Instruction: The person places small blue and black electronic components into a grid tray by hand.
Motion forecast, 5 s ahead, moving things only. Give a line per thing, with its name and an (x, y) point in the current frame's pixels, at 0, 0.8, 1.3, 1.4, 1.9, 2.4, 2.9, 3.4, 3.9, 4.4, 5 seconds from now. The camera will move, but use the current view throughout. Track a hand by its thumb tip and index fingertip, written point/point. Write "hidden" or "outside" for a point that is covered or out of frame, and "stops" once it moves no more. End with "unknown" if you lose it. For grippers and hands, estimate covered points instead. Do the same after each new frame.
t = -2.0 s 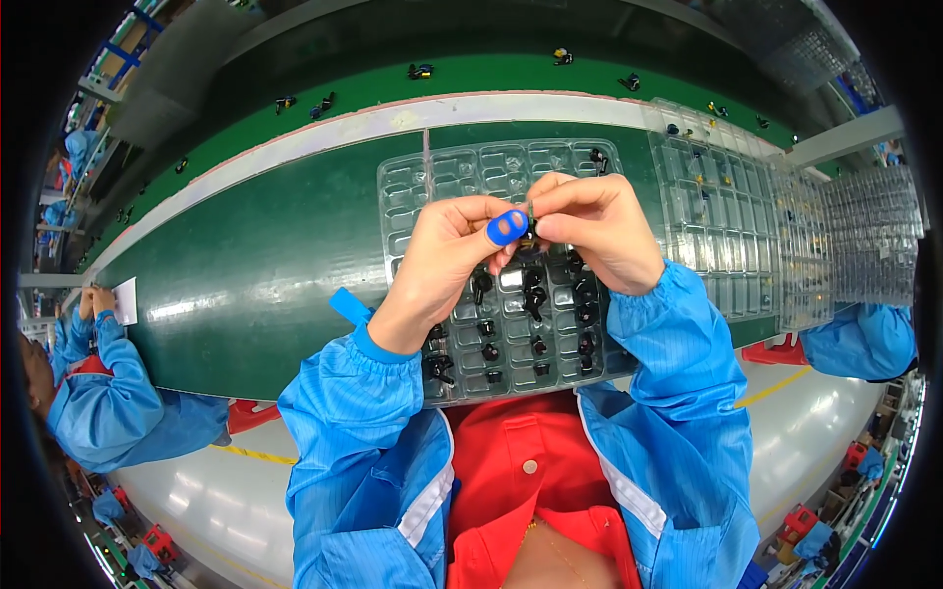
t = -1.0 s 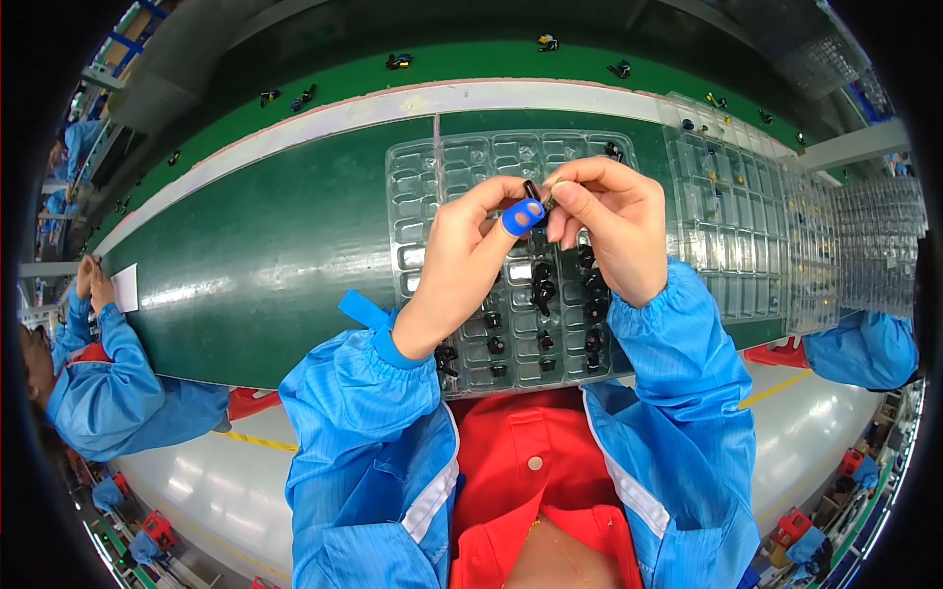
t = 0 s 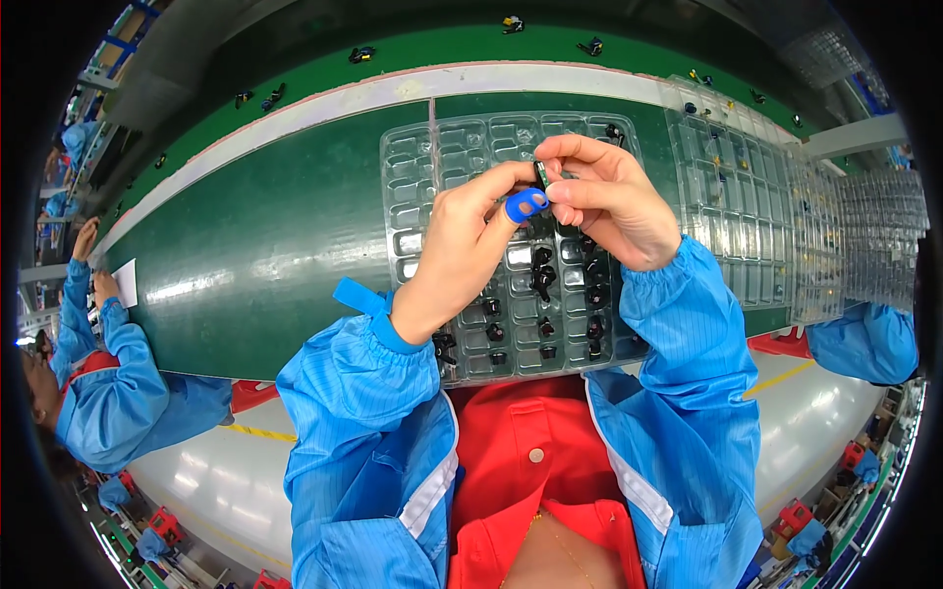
black earbud shell: (539, 180) (557, 177) (553, 182) (554, 183) (512, 152) (372, 102) (275, 84) stops
small green circuit board with yellow battery: (544, 177) (559, 181) (556, 192) (557, 194) (513, 155) (372, 105) (274, 87) stops
black earbud shell: hidden hidden hidden hidden hidden (572, 174) (580, 169) (551, 123) (537, 140) (523, 157) (542, 170)
small green circuit board with yellow battery: (700, 78) (700, 78) (700, 78) (700, 78) (700, 78) (700, 78) (656, 38) (570, 204) (524, 209) (543, 207) (543, 206)
left hand: (534, 198)/(539, 180) (555, 212)/(552, 179) (553, 211)/(561, 178) (552, 210)/(559, 177) (501, 161)/(520, 142) (395, 64)/(391, 36) (565, 172)/(585, 161) (544, 139)/(548, 131) (510, 153)/(519, 149) (537, 185)/(538, 131) (526, 197)/(538, 122)
right hand: (555, 190)/(536, 152) (559, 181)/(537, 155) (558, 167)/(545, 152) (558, 167)/(545, 153) (574, 197)/(563, 137) (656, 65)/(660, 58) (649, 53)/(650, 52) (593, 173)/(578, 154) (565, 202)/(564, 184) (562, 199)/(565, 183) (563, 189)/(567, 174)

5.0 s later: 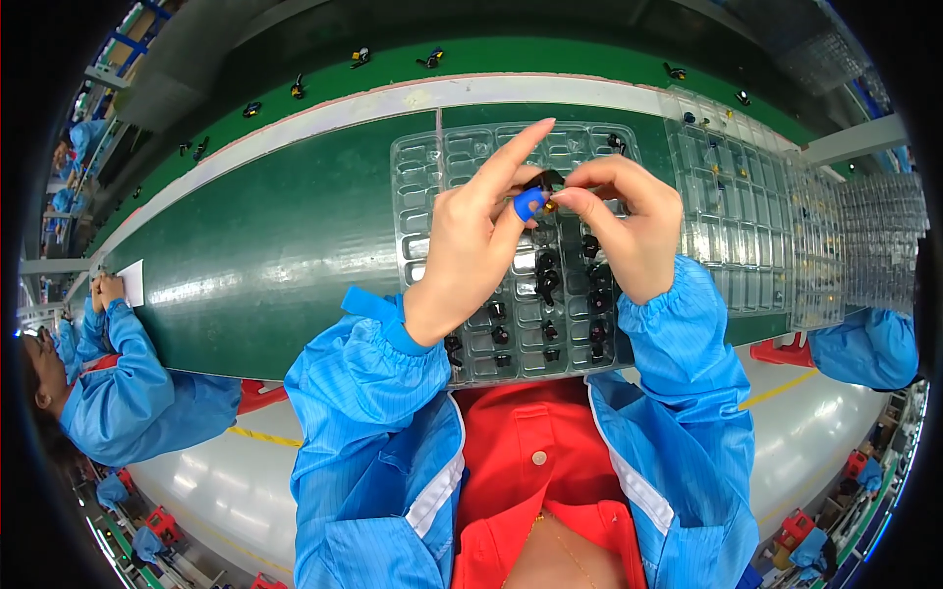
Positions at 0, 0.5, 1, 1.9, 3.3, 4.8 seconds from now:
black earbud shell: (545, 181) (563, 210) (563, 202) (561, 187) (465, 62) (349, 72)
small green circuit board with yellow battery: (553, 199) (587, 192) (601, 184) (568, 179) (474, 54) (346, 75)
black earbud shell: (614, 141) (614, 141) (614, 141) (614, 141) (614, 141) (585, 133)
left hand: (532, 202)/(543, 131) (539, 203)/(535, 136) (552, 209)/(555, 206) (542, 209)/(554, 185) (456, 84)/(464, 59) (572, 133)/(597, 123)
right hand: (567, 194)/(570, 180) (575, 202)/(565, 190) (573, 194)/(566, 187) (568, 190)/(559, 169) (662, 174)/(656, 151) (676, 112)/(656, 85)

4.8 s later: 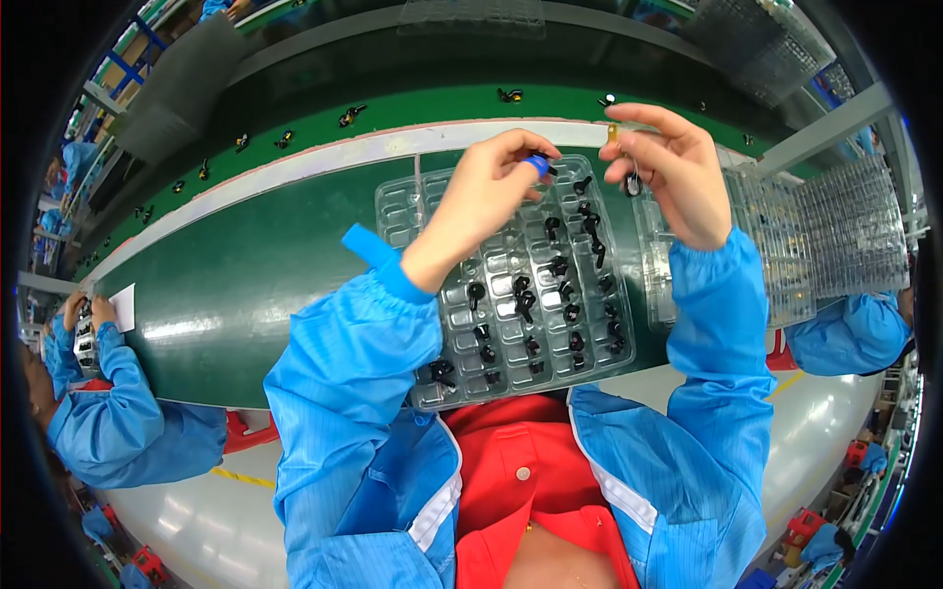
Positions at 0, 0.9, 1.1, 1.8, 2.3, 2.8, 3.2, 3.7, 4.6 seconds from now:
black earbud shell: (548, 165) (489, 201) (488, 207) (495, 213) (518, 228) (518, 245) (529, 230) (530, 240) (528, 219)
small green circuit board with yellow battery: (620, 147) (542, 203) (538, 207) (530, 226) (521, 240) (516, 246) (535, 230) (532, 231) (535, 224)
left hand: (537, 166)/(558, 155) (506, 216)/(507, 178) (509, 223)/(509, 180) (507, 225)/(502, 193) (502, 238)/(507, 215) (498, 246)/(513, 226) (519, 230)/(527, 202) (524, 231)/(539, 235) (520, 230)/(520, 218)
right hand: (626, 138)/(608, 116) (558, 220)/(553, 206) (557, 220)/(552, 207) (546, 229)/(538, 212) (535, 237)/(526, 222) (526, 239)/(520, 234) (542, 231)/(542, 221) (537, 241)/(539, 233) (545, 222)/(541, 210)

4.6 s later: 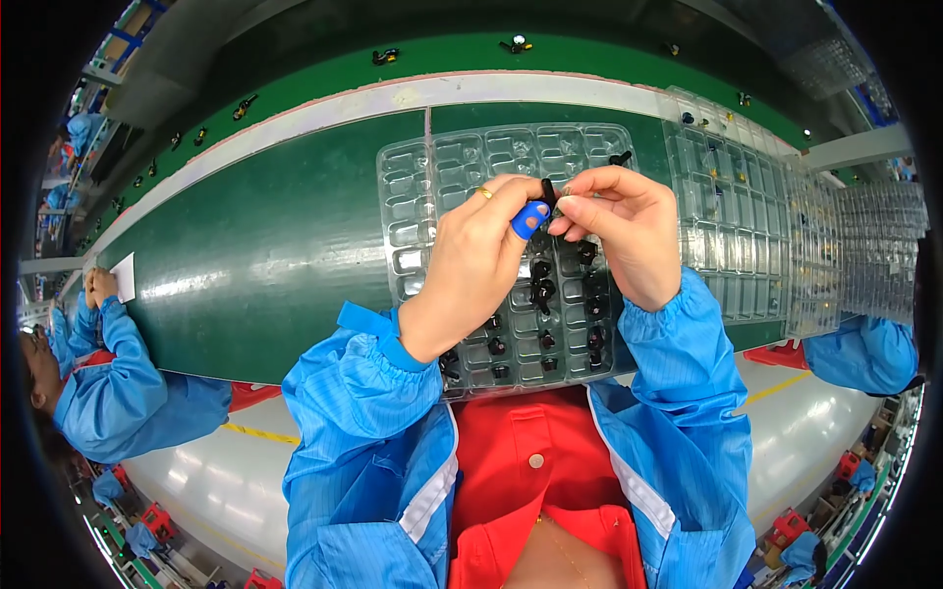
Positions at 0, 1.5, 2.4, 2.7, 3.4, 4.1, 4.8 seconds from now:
left hand: (537, 211)/(539, 195) (530, 200)/(537, 191) (530, 202)/(535, 191) (533, 207)/(539, 185) (552, 235)/(558, 194) (558, 232)/(561, 198) (547, 232)/(546, 187)
right hand: (568, 204)/(565, 187) (562, 210)/(563, 194) (560, 202)/(550, 171) (562, 198)/(550, 169) (563, 203)/(552, 183) (561, 193)/(551, 176) (559, 217)/(554, 191)

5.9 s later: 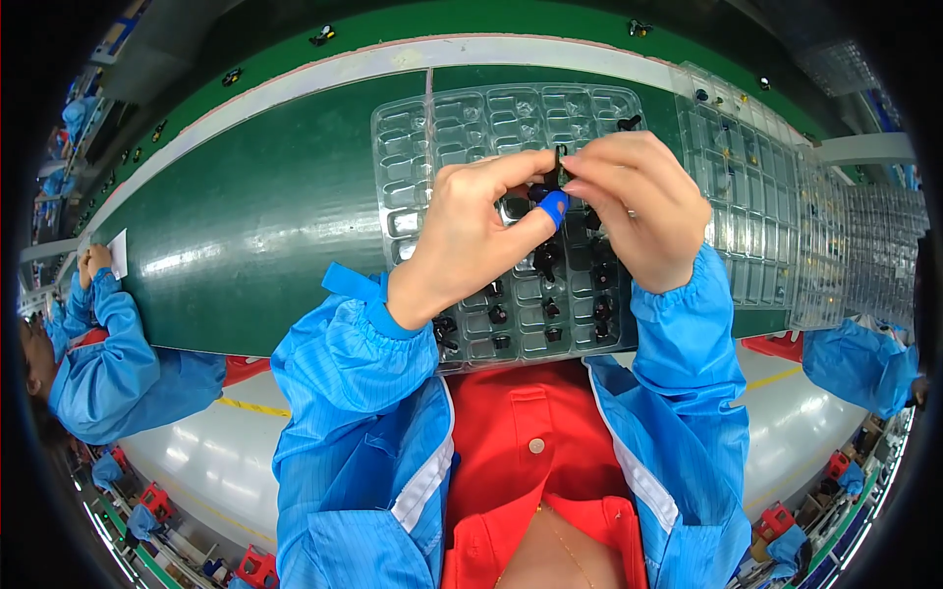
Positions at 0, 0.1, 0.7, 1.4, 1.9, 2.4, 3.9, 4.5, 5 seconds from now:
black earbud shell: (558, 166) (557, 168) (576, 176) (419, 79) (296, 36) stops
small green circuit board with yellow battery: (561, 166) (559, 168) (579, 174) (420, 79) (296, 37) stops
black earbud shell: hidden hidden hidden (570, 168) (570, 160) (522, 136) (561, 179) (547, 181) (552, 169)
small green circuit board with yellow battery: hidden hidden hidden (725, 173) (721, 184) (586, 168) (574, 164) (575, 175) (570, 173)
left hand: (555, 204)/(556, 161) (561, 208)/(565, 163) (564, 202)/(578, 169) (412, 29)/outside (573, 169)/(576, 148) (525, 120)/(543, 122) (541, 185)/(552, 161) (550, 178)/(569, 175) (558, 187)/(565, 174)
right hand: (577, 190)/(579, 157) (575, 188)/(578, 148) (580, 185)/(568, 149) (733, 190)/(730, 171) (730, 178)/(721, 158) (609, 170)/(592, 138) (570, 203)/(567, 152) (575, 184)/(569, 170) (581, 170)/(571, 166)

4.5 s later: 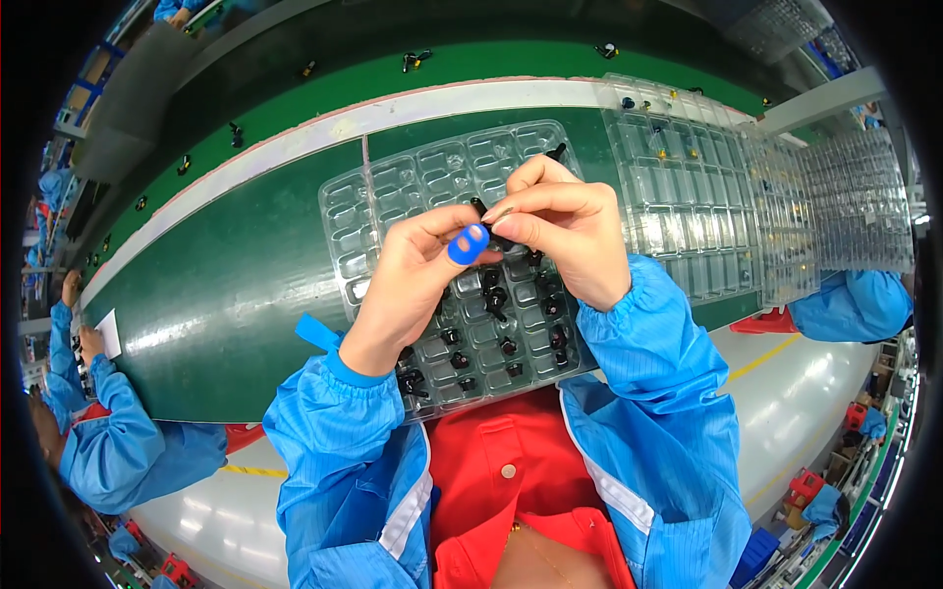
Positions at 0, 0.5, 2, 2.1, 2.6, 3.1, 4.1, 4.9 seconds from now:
black earbud shell: (488, 224) (491, 211) (505, 199) (502, 200) (513, 212) (503, 200) (509, 208) (518, 215)
small green circuit board with yellow battery: (500, 218) (496, 216) (499, 196) (497, 197) (512, 218) (496, 203) (502, 212) (508, 219)
left hand: (476, 226)/(497, 218) (488, 231)/(495, 217) (484, 227)/(483, 201) (483, 228)/(483, 202) (505, 246)/(498, 211) (500, 240)/(489, 198) (501, 249)/(497, 199) (508, 246)/(516, 210)
right hand: (501, 226)/(493, 215) (505, 211)/(495, 210) (508, 210)/(499, 179) (507, 207)/(498, 179) (514, 203)/(497, 193) (516, 225)/(503, 194) (514, 229)/(506, 197) (512, 217)/(489, 195)

